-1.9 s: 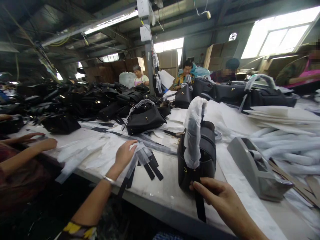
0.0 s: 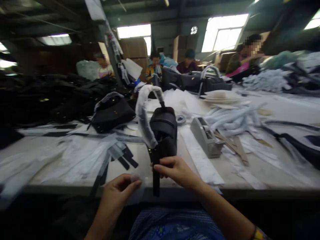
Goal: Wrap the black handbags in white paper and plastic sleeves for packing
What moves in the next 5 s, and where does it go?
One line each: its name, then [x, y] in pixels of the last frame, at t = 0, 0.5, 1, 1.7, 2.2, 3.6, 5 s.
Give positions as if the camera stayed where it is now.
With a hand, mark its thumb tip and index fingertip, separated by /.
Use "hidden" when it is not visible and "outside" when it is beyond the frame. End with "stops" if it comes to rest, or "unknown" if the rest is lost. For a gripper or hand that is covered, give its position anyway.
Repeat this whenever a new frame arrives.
clear plastic strap sleeve: [135, 187] [134, 201] [133, 210] [137, 211] [138, 208] [139, 206] [154, 169]
left hand: [140, 182]/[137, 182] [140, 199]/[139, 197] [140, 203]/[140, 199] [143, 200]/[144, 194] [142, 201]/[143, 194] [142, 200]/[142, 197] [153, 161]/[155, 159]
right hand: [153, 168]/[158, 178] [155, 160]/[151, 157] [150, 161]/[146, 160] [154, 159]/[150, 157] [155, 159]/[152, 156] [153, 160]/[151, 159] [154, 151]/[162, 166]

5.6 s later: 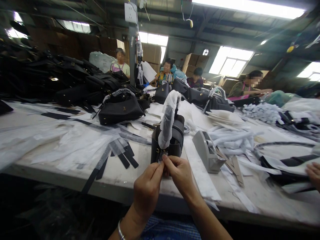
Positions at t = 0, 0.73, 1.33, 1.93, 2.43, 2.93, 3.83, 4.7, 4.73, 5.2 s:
clear plastic strap sleeve: [162, 170] [162, 177] [162, 165] [162, 166] [161, 166] [160, 171] [163, 173] [164, 173] [165, 172] [162, 174]
left hand: [162, 172]/[167, 161] [164, 166]/[163, 167] [165, 171]/[159, 166] [164, 172]/[157, 169] [163, 173]/[157, 169] [165, 174]/[160, 172] [167, 174]/[166, 183] [167, 174]/[165, 185] [166, 174]/[165, 186] [155, 149]/[155, 143]
right hand: [163, 156]/[165, 172] [166, 153]/[170, 170] [202, 149]/[197, 153] [230, 149]/[222, 152] [218, 172]/[215, 175] [164, 164]/[166, 174] [164, 170]/[162, 172] [168, 166]/[155, 172] [171, 165]/[157, 173] [177, 161]/[185, 147]

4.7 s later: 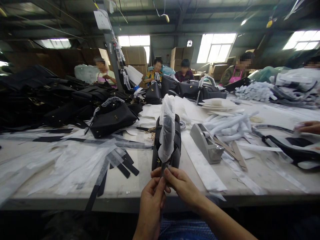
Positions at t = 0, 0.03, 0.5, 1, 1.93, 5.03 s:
black handbag: [167, 145] [167, 144] [166, 146] [172, 158] [165, 157] hidden
clear plastic strap sleeve: [163, 176] [164, 175] [163, 177] [130, 149] [130, 163] hidden
left hand: [165, 177]/[167, 188] [165, 177]/[167, 189] [151, 153]/[151, 146] [193, 188]/[208, 176] [160, 179]/[171, 161] unknown
right hand: [164, 169]/[154, 177] [167, 167]/[156, 178] [175, 160]/[182, 144] [206, 147]/[192, 153] [191, 173]/[175, 157] [172, 118]/[168, 117]

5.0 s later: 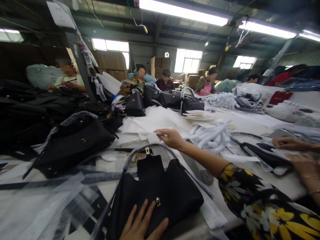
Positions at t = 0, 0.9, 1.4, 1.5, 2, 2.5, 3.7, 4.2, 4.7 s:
black handbag: hidden [155, 193] [155, 193] [155, 193] [155, 193] [155, 193] [153, 181] [153, 177] [154, 186]
white paper sheet: [154, 139] [148, 198] [156, 192] [155, 191] [156, 191] [155, 192] [152, 182] [153, 180] [155, 187]
right hand: [158, 137]/[154, 136] [168, 225]/[154, 206] [169, 223]/[157, 200] [171, 212]/[159, 195] [176, 209]/[158, 201] [175, 208]/[161, 202] [164, 174]/[162, 172] [167, 170]/[164, 171] [165, 172]/[159, 168]

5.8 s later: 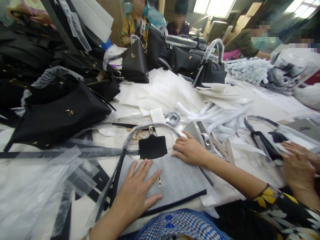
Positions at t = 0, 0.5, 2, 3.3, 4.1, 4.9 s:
white paper sheet: [162, 180] [160, 185] [164, 188] [157, 182] stops
left hand: [159, 196]/[161, 172] [159, 197]/[161, 173] [160, 201]/[154, 178] [158, 204]/[162, 197] [158, 207]/[161, 199] [157, 207]/[162, 198]
right hand: [171, 154]/[175, 152] [168, 186]/[161, 164] [169, 183]/[159, 185] [160, 190]/[159, 189] [159, 184]/[158, 184] [160, 188]/[156, 185]

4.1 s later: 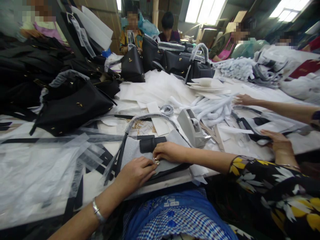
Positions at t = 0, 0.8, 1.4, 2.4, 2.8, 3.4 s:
right hand: [156, 159]/[155, 159] [156, 160]/[153, 159] [155, 163]/[156, 163] [157, 162]/[156, 161] [152, 155]/[152, 157] [157, 151]/[153, 154]

